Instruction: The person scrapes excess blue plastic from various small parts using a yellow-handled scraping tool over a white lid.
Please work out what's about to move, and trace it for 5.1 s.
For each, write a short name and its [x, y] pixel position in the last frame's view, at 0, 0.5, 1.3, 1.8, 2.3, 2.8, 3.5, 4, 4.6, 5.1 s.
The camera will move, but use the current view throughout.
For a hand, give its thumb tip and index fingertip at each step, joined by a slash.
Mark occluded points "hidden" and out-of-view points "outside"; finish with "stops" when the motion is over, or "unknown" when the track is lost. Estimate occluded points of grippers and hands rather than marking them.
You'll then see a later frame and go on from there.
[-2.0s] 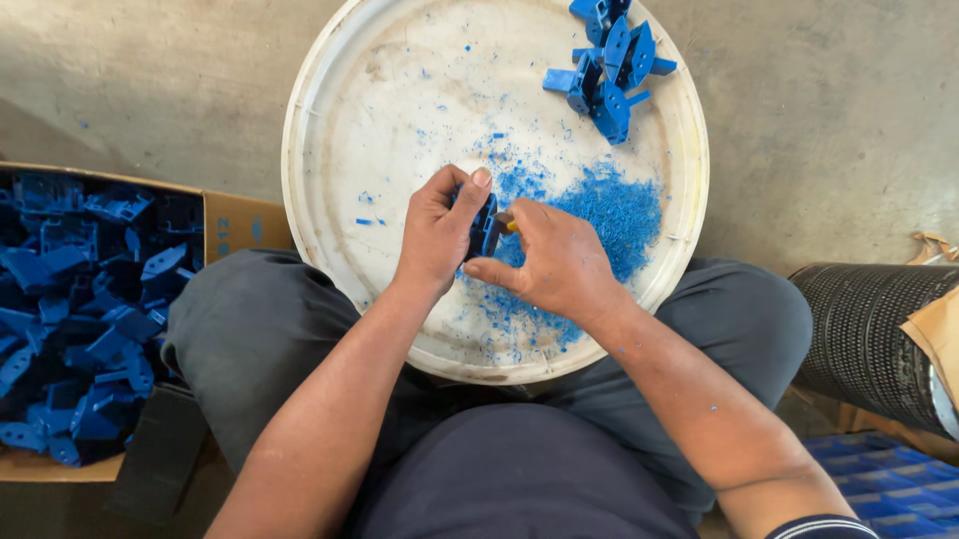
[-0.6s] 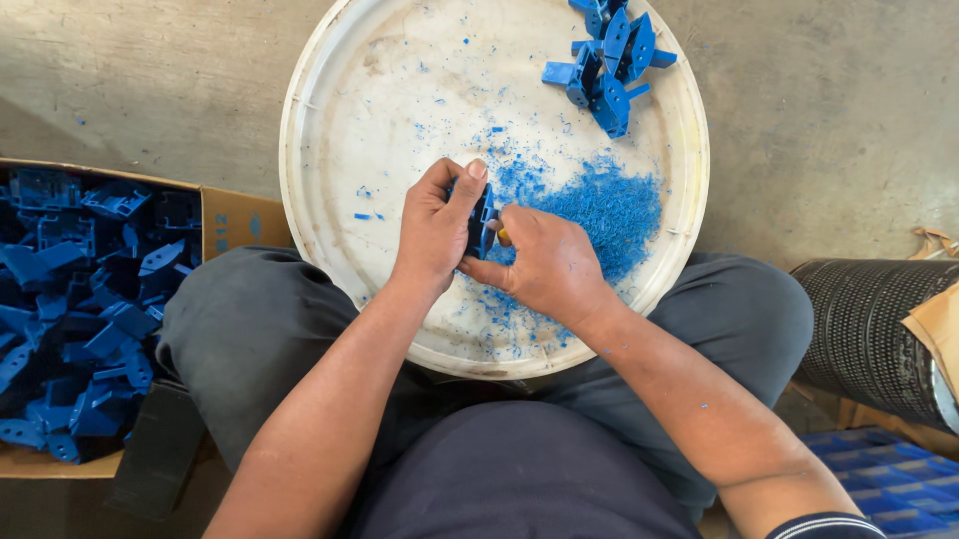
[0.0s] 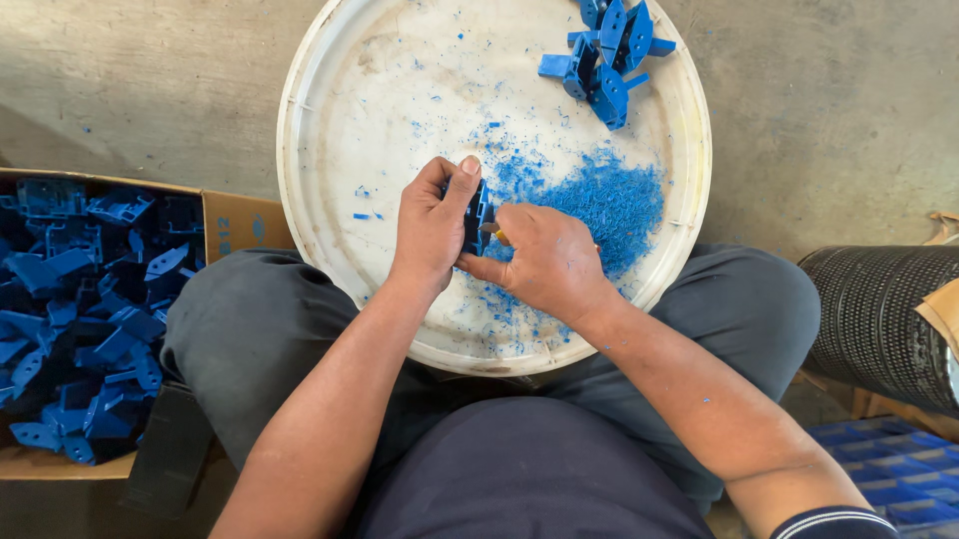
yellow-handled scraping knife: [505, 235] [505, 236] [503, 245] [516, 229] [511, 241] [505, 222] [507, 226] [504, 224] [504, 229] [500, 265]
left hand: [471, 163]/[469, 196] [469, 163]/[465, 197] [466, 160]/[466, 194] [426, 159]/[444, 181] [433, 154]/[445, 187] [454, 155]/[453, 188] [457, 157]/[456, 189] [459, 159]/[457, 191] [463, 159]/[459, 186] [457, 156]/[451, 188]
right hand: [460, 266]/[509, 244] [461, 269]/[505, 243] [458, 268]/[503, 250] [471, 243]/[518, 245] [470, 244]/[514, 251] [464, 256]/[502, 227] [464, 257]/[504, 229] [463, 254]/[503, 226] [461, 261]/[509, 238] [475, 270]/[503, 270]

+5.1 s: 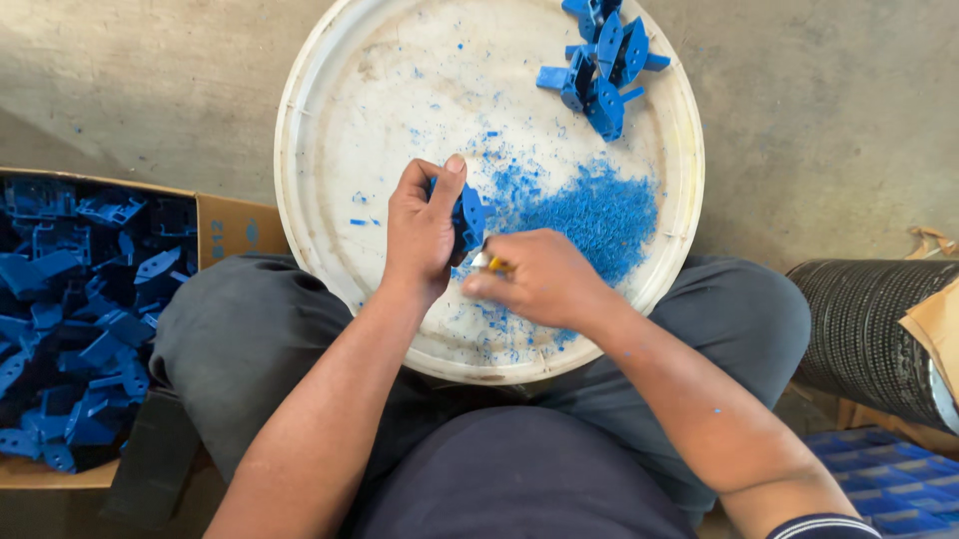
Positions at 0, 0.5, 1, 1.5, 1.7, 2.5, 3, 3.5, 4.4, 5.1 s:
blue plastic housing part: [468, 220] [480, 237] [466, 220] [469, 210] [470, 218] [468, 222] [464, 209] [476, 232] [480, 242] [482, 241]
yellow-handled scraping knife: [496, 265] [501, 214] [482, 269] [524, 225] [514, 227] [508, 253] [506, 233] [523, 221] [513, 223] [512, 226]
left hand: [456, 156]/[449, 188] [476, 176]/[468, 201] [452, 159]/[448, 189] [450, 164]/[462, 171] [455, 169]/[461, 186] [450, 168]/[456, 197] [450, 174]/[449, 171] [469, 182]/[474, 190] [476, 192]/[462, 202] [476, 195]/[456, 203]
right hand: [471, 269]/[499, 271] [503, 200]/[521, 207] [478, 261]/[495, 257] [479, 245]/[495, 199] [468, 261]/[500, 220] [466, 263]/[517, 265] [468, 250]/[492, 244] [493, 234]/[503, 229] [469, 297]/[507, 229] [465, 293]/[518, 242]

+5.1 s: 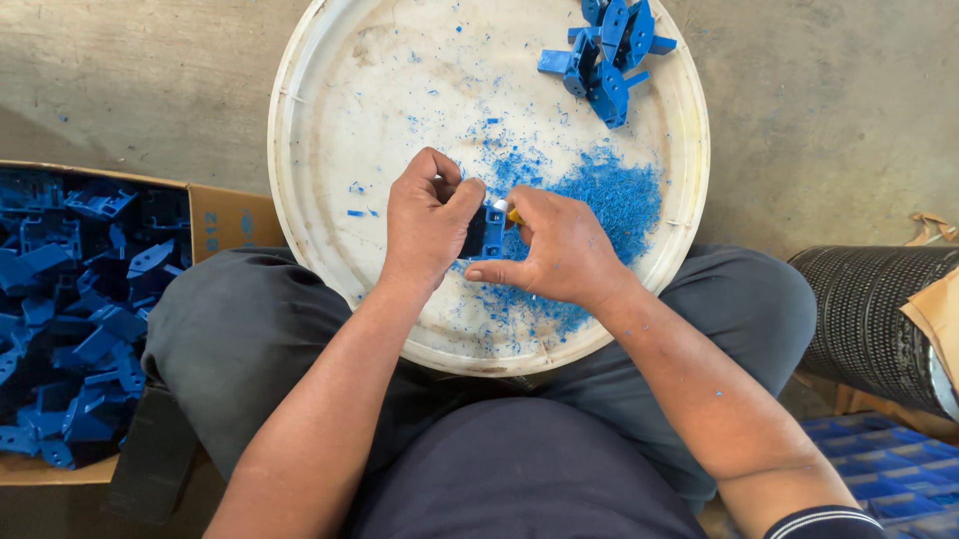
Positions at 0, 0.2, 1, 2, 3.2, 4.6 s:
blue plastic housing part: [484, 232] [481, 234] [477, 228] [482, 221] [490, 199] [481, 203]
yellow-handled scraping knife: [514, 216] [510, 224] [504, 243] [522, 210] [522, 209] [516, 216]
left hand: [476, 184]/[456, 193] [473, 183]/[455, 191] [468, 179]/[449, 189] [457, 171]/[473, 196] [481, 184]/[481, 171] [463, 160]/[459, 199]
right hand: [467, 286]/[521, 232] [464, 280]/[519, 239] [461, 269]/[515, 251] [475, 248]/[514, 214] [487, 223]/[524, 221] [478, 235]/[511, 222]

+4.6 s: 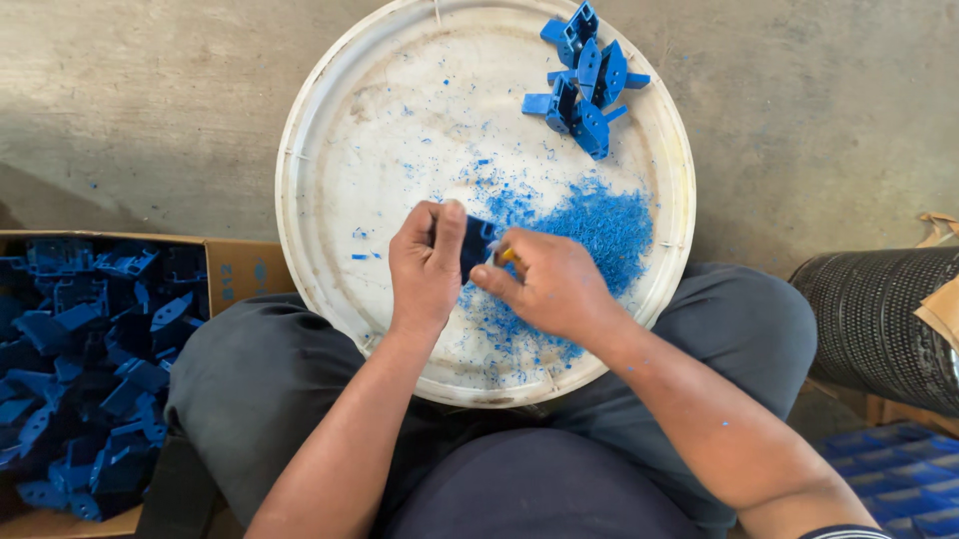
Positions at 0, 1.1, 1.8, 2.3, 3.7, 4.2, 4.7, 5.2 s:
blue plastic housing part: [475, 246] [477, 231] [480, 266] [483, 267] [485, 261] [479, 260] [475, 241] [477, 243]
yellow-handled scraping knife: [509, 256] [512, 272] [511, 253] [511, 263] [509, 264] [505, 281] [529, 255] [523, 264]
left hand: [454, 206]/[454, 243] [468, 224]/[468, 229] [478, 220]/[476, 243] [482, 218]/[480, 245] [479, 213]/[481, 241] [470, 210]/[472, 239] [439, 212]/[445, 214] [443, 217]/[451, 218]
right hand: [472, 277]/[506, 261] [477, 284]/[522, 280] [467, 325]/[509, 257] [466, 314]/[519, 272] [465, 318]/[514, 269] [463, 315]/[515, 287] [483, 283]/[527, 271] [484, 276]/[526, 277]

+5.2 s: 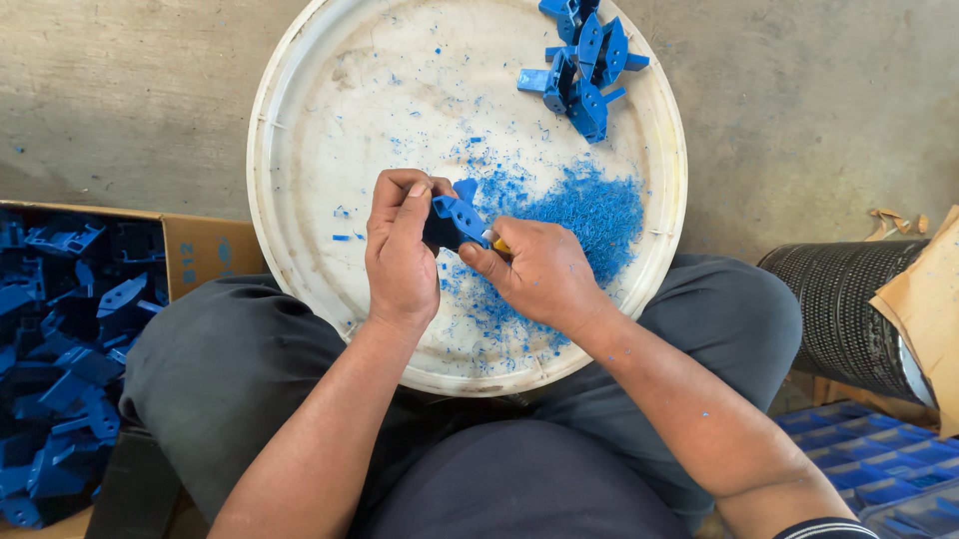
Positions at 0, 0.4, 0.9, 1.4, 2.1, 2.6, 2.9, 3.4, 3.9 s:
blue plastic housing part: [454, 220] [442, 212] [451, 220] [453, 222] [453, 216] [466, 226] [466, 211] [481, 236] [481, 229]
yellow-handled scraping knife: [501, 244] [499, 241] [497, 228] [494, 233] [505, 218] [533, 229] [512, 226] [520, 217] [524, 216]
left hand: [418, 190]/[427, 192] [404, 170]/[416, 188] [441, 179]/[438, 197] [449, 177]/[442, 202] [458, 175]/[446, 200] [472, 175]/[458, 204] [471, 174]/[458, 195] [436, 257]/[417, 228] outside/[454, 530]
right hand: [460, 255]/[502, 259] [455, 271]/[491, 250] [452, 275]/[488, 233] [451, 273]/[496, 242] [457, 271]/[489, 226] [462, 270]/[520, 255] [474, 248]/[499, 224] [487, 234]/[503, 217] [491, 233]/[508, 212]

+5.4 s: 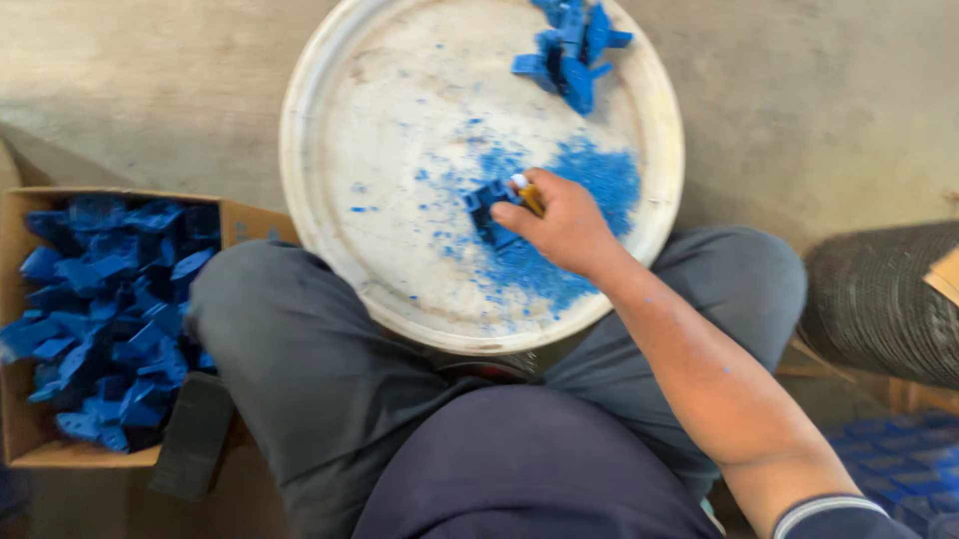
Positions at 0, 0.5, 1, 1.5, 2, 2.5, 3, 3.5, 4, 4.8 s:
blue plastic housing part: [493, 213] [497, 195] [481, 183] [451, 176] [440, 170] [480, 184] [411, 154] [428, 175] [429, 175] [421, 173]
yellow-handled scraping knife: [530, 198] [532, 179] [519, 200] [504, 187] [493, 190] [508, 209] [465, 200] [452, 205] [441, 219] [452, 192]
left hand: outside/[558, 496] [433, 356]/[428, 303] [462, 141]/[477, 171] [433, 129]/[437, 166] [417, 127]/[428, 156] [456, 154]/[466, 164] [396, 127]/[389, 126] [414, 149]/[405, 150] [411, 147]/[405, 149] [401, 149]/[398, 152]
right hand: [501, 212]/[522, 198] [494, 187]/[504, 178] [497, 171]/[492, 173] [496, 193]/[480, 181] [490, 196]/[477, 186] [485, 186]/[480, 191] [475, 209]/[455, 209] [459, 217]/[454, 221] [449, 229]/[437, 239] [456, 217]/[453, 182]

